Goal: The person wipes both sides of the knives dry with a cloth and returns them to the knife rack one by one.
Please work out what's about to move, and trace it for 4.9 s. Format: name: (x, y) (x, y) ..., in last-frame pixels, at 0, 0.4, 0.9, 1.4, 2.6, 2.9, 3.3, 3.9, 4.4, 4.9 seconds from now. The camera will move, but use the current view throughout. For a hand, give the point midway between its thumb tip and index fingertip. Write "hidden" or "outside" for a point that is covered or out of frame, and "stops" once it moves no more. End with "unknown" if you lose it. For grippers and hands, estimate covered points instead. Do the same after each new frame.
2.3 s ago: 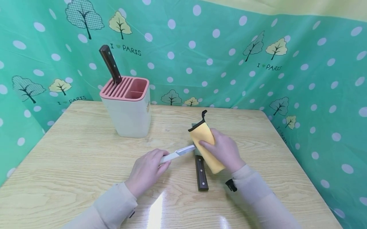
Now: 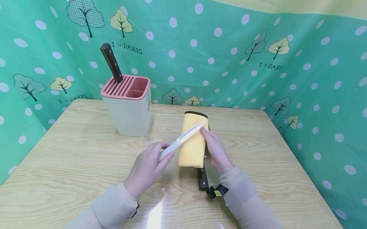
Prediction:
small white-handled knife: (179, 141) (181, 141) (181, 143) (181, 144) (180, 145) (178, 146) (175, 147) stops
yellow cloth with black trim: (193, 140) (191, 141) (191, 142) (192, 143) (198, 141) (201, 140) (204, 139) stops
left hand: (169, 151) (172, 151) (171, 152) (171, 154) (168, 155) (167, 156) (164, 159) (162, 160) (164, 159) (164, 158)
right hand: (197, 131) (195, 131) (196, 131) (197, 131) (203, 129) (207, 127) (210, 128) (211, 128) (209, 129) (208, 130)

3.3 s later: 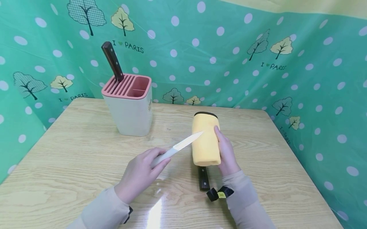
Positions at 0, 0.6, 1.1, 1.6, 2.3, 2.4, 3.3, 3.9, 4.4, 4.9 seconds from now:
yellow cloth with black trim: (206, 139) (207, 139) (207, 140) (208, 140) (207, 140) (207, 140) (203, 141) (200, 144) (198, 146) (196, 149)
right hand: (212, 128) (212, 128) (210, 129) (210, 130) (209, 130) (209, 130) (203, 131) (202, 134) (199, 136) (196, 137)

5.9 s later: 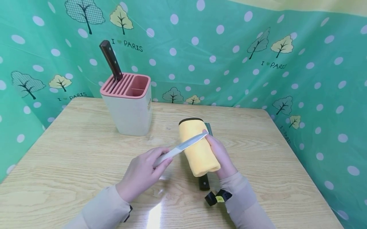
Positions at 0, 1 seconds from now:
small white-handled knife: (180, 148) (173, 150)
left hand: (168, 157) (159, 158)

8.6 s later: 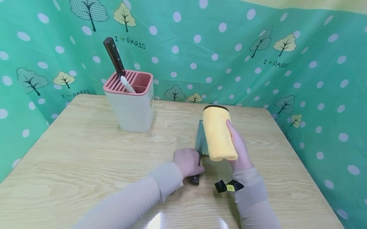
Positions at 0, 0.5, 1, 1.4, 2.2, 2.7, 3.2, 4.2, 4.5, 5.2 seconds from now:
yellow cloth with black trim: hidden hidden (215, 133) (215, 133) (210, 137) (201, 144) (195, 145) (192, 145) (193, 145) (196, 142)
cleaver with dark handle: (201, 146) (199, 146) (197, 143) (196, 141) (191, 141) (183, 140) (178, 142) (176, 143) (177, 143) (181, 144)
left hand: (195, 170) (188, 166) (183, 158) (178, 153) (168, 149) (164, 149) (164, 150) (164, 150) stops

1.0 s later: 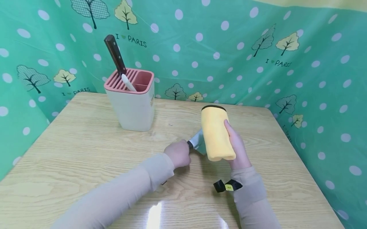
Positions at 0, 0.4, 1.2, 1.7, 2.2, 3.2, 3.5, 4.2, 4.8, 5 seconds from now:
yellow cloth with black trim: (217, 133) (216, 133) (211, 137) (202, 144) (197, 145) (193, 144) (194, 144) (197, 142) (200, 140) (202, 139)
cleaver with dark handle: (198, 142) (197, 141) (192, 141) (184, 140) (179, 141) (177, 142) (178, 142) (182, 143) stops
left hand: (184, 157) (179, 152) (169, 148) (164, 149) (165, 149) (165, 150) (164, 150) (162, 149) (160, 148) (159, 148)
right hand: (219, 121) (219, 120) (213, 125) (199, 131) (193, 132) (190, 136) (192, 136) (195, 133) (198, 131) (200, 130)

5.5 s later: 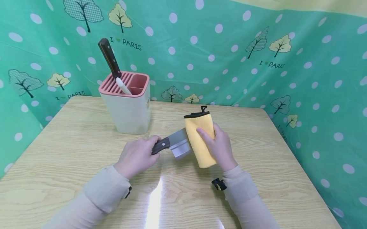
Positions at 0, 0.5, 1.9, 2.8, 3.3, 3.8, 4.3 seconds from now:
yellow cloth with black trim: (201, 139) (207, 139) (220, 130) (219, 128) (216, 127) (211, 128) (204, 128)
right hand: (199, 129) (206, 129) (219, 124) (220, 121) (214, 121) (209, 122) (203, 125)

